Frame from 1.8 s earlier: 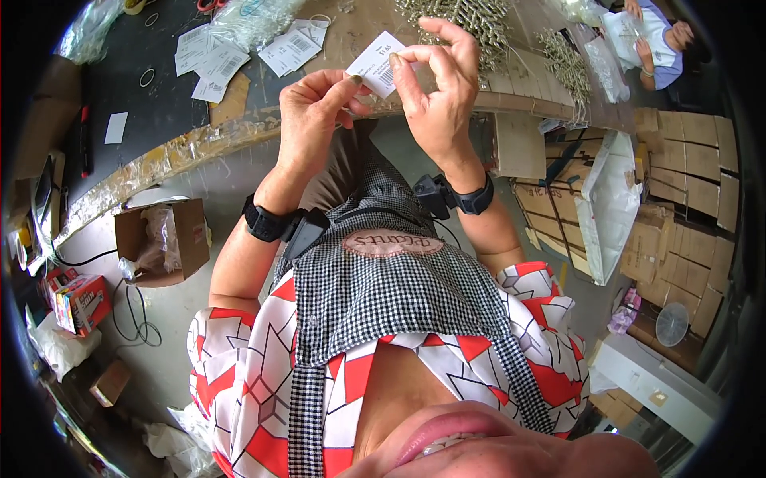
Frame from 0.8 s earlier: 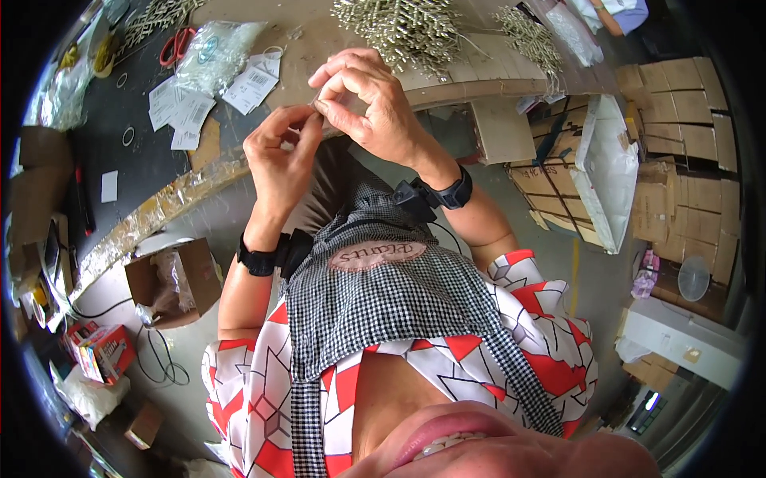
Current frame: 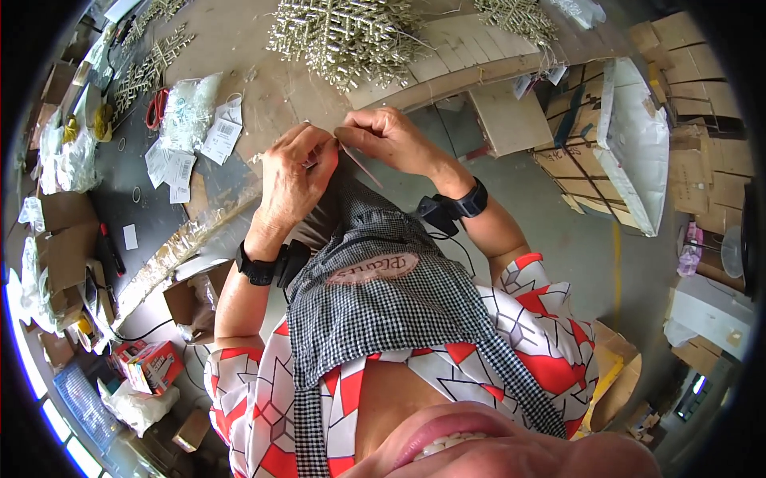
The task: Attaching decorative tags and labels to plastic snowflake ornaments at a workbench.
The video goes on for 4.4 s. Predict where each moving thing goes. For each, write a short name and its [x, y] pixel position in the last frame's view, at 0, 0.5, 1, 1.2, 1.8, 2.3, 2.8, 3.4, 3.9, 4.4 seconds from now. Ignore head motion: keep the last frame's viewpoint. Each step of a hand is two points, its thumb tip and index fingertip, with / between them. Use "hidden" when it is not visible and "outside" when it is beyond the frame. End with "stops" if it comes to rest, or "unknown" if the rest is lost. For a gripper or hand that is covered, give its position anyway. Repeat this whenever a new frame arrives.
red gift tag with white barcode back: [360, 166] [373, 152] [405, 130] [404, 135] [356, 143] [353, 152] [352, 151] [379, 132] [379, 197] [384, 211]
left hand: [330, 148]/[329, 144] [350, 129]/[352, 124] [267, 66]/[264, 55] [249, 94]/[249, 82] [269, 138]/[277, 142] [303, 135]/[309, 131] [312, 132]/[318, 127] [328, 106]/[334, 99] [333, 105]/[333, 103] [308, 99]/[308, 98]
right hand: [340, 138]/[339, 138] [383, 134]/[384, 144] [424, 113]/[420, 128] [422, 120]/[417, 133] [354, 131]/[355, 130] [342, 126]/[348, 129] [342, 127]/[348, 129] [377, 113]/[379, 114] [372, 176]/[376, 179] [377, 189]/[380, 193]

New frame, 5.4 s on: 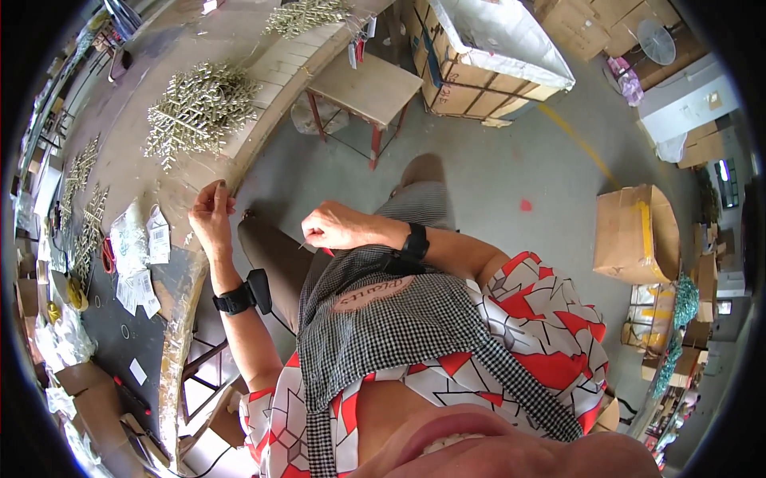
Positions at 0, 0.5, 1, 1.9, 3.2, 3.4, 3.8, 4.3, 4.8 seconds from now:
red gift tag with white barcode back: [327, 251] [319, 257] [306, 219] [252, 141] [256, 178] [253, 179] [252, 184] [231, 176] [235, 174]
left hand: [221, 185]/[223, 183] [223, 181]/[225, 179] [223, 173]/[226, 172] [223, 162]/[230, 158] [221, 175]/[239, 169] [213, 179]/[233, 170] [218, 179]/[223, 168] [197, 181]/[197, 167] [203, 174]/[206, 154]
right hand: [310, 242]/[315, 241] [305, 250]/[307, 251] [301, 210]/[303, 210] [241, 128]/[241, 125] [243, 158]/[243, 155] [240, 161]/[242, 158] [237, 166]/[239, 166] [236, 141]/[230, 154] [242, 129]/[227, 135]

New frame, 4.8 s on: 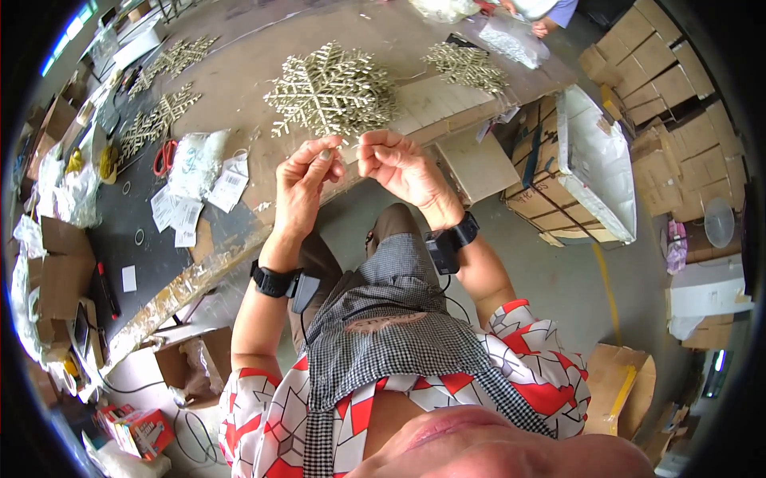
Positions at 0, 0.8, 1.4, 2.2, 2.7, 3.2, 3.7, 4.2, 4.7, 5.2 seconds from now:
red gift tag with white barcode back: [351, 172] [357, 173] [363, 175] [349, 157] [373, 177] [402, 184] [510, 132] [456, 137] hidden hidden
gold glitter snowflake ornament: [326, 92] [326, 92] [326, 92] [326, 92] [326, 92] [350, 91] [473, 60] [518, 65] stops
red gift tag with white barcode back: [227, 190] [227, 190] [227, 190] [227, 190] [227, 190] [227, 190] [227, 190] [228, 188] [219, 185] [250, 197]
left hand: [328, 154]/[339, 140] [346, 164]/[340, 130] [344, 164]/[337, 126] [342, 156]/[335, 120] [356, 172]/[359, 136] [390, 215]/[409, 196] [236, 200]/[225, 184] [235, 199]/[231, 194] [223, 193]/[224, 180] [237, 212]/[231, 200]
right hand: [383, 143]/[368, 139] [356, 154]/[352, 152] [358, 156]/[355, 152] [353, 154]/[353, 153] [350, 125]/[346, 147] [410, 110]/[385, 111] [509, 73]/[500, 76] [348, 102]/[342, 97] [286, 137]/[292, 133] [318, 129]/[316, 122]

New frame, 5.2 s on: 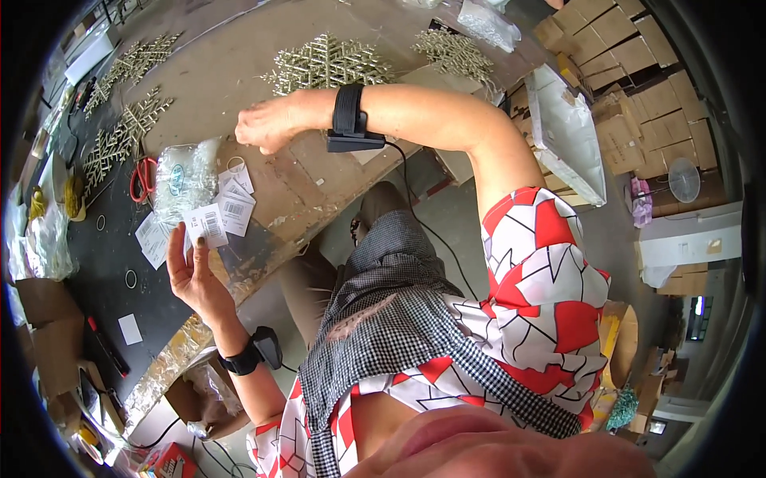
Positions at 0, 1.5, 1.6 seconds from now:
red gift tag with white barcode back: [205, 226] [418, 91] [412, 82]
left hand: [196, 243]/[189, 232] [364, 111]/[370, 104] [361, 104]/[366, 97]
right hand: [260, 146]/[258, 138] [451, 75]/[450, 83] [453, 85]/[453, 92]

